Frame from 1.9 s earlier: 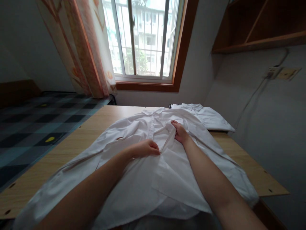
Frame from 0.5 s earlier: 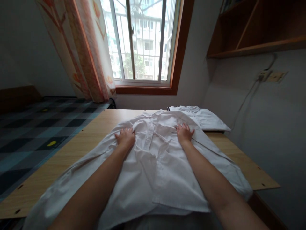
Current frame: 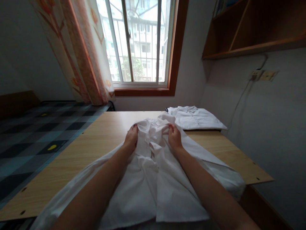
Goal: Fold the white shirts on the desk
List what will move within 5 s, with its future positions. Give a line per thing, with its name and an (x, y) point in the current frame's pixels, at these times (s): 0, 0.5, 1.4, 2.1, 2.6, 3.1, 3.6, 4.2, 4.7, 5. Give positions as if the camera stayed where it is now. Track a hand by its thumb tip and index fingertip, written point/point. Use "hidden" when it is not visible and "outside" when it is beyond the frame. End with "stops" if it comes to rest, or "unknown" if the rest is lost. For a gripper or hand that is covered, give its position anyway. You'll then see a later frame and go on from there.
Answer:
white long-sleeved shirt: (151, 167) (148, 178) hidden (104, 128) (103, 119) (103, 125) stops
white button-up shirt: (196, 119) (196, 119) (196, 119) (196, 119) (196, 119) (196, 119) (195, 115) (163, 144) (155, 158) (158, 157)
left hand: (138, 124)/(143, 125) (148, 133)/(147, 129) unknown
right hand: (170, 125)/(165, 126) (146, 148)/(141, 139) (168, 135)/(166, 136) (167, 140)/(163, 141) (173, 134)/(169, 133) (173, 130)/(177, 123) (188, 119)/(184, 123) (142, 189)/(136, 185) (162, 128)/(157, 126) (160, 133)/(156, 132)

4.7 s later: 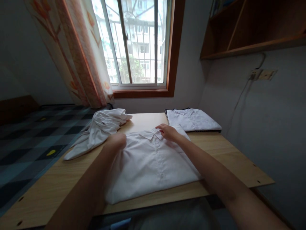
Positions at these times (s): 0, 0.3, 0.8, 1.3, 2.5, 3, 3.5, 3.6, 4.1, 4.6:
white button-up shirt: (153, 165) (157, 164) (158, 163) stops
right hand: (161, 131)/(156, 129) (159, 136)/(156, 135) (160, 134)/(158, 135) (160, 135)/(159, 135) (159, 136)/(157, 136) (159, 136)/(157, 136) (161, 137)/(158, 137) (160, 137)/(158, 136) (159, 139)/(155, 137) (160, 133)/(160, 132)

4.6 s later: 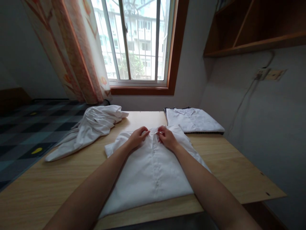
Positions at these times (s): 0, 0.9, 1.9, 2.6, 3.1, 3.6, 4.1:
white button-up shirt: (154, 167) (154, 166) (155, 166) (152, 148) (151, 145) (153, 144) (153, 144)
left hand: (150, 132)/(149, 134) (153, 146)/(154, 148) (154, 148)/(154, 151) (146, 146)/(145, 144) (140, 143)/(143, 138) (154, 148)/(154, 151) (155, 150)/(156, 150)
right hand: (157, 133)/(157, 133) (165, 128)/(165, 127) (163, 128)/(165, 128) (156, 134)/(153, 128) (156, 151)/(155, 151) (157, 148)/(157, 150) (159, 145)/(160, 148)

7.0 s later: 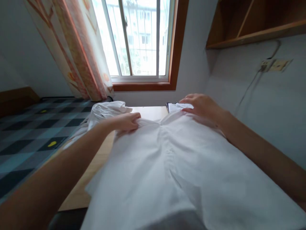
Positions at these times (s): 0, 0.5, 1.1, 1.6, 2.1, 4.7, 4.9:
white button-up shirt: (167, 169) (161, 160) (160, 159) (160, 160) (161, 160) (163, 157) (163, 157)
left hand: (136, 126)/(139, 123) (153, 132)/(157, 128) (156, 132)/(158, 131) (158, 132)/(159, 131) (159, 131)/(159, 132) (164, 140)/(162, 141) (163, 140)/(162, 142)
right hand: (182, 110)/(180, 105) (165, 130)/(158, 127) (162, 130)/(161, 130) (162, 130)/(160, 131) (163, 132)/(159, 131) (172, 124)/(172, 124) (172, 124)/(173, 124)

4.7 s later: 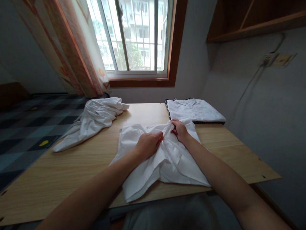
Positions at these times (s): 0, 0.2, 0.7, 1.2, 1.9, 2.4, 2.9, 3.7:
white button-up shirt: (162, 157) (162, 157) (160, 155) (159, 156) (157, 151) (160, 173) (158, 174) (152, 103)
left hand: (162, 138)/(160, 140) (161, 139)/(160, 141) (144, 132)/(136, 136) (137, 134)/(133, 132) (108, 110)/(109, 106) (121, 201)/(126, 195) (121, 147)/(105, 172) unknown
right hand: (171, 122)/(171, 122) (171, 121)/(171, 122) (178, 114)/(181, 121) (170, 127)/(176, 130) (205, 128)/(207, 135) (183, 130)/(186, 139) (195, 116)/(196, 125) (232, 86)/(228, 94)

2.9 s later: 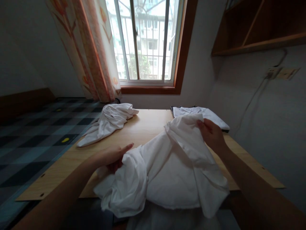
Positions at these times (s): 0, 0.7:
white button-up shirt: (165, 169) (162, 109)
right hand: (199, 121)/(199, 129) (231, 98)/(228, 104)

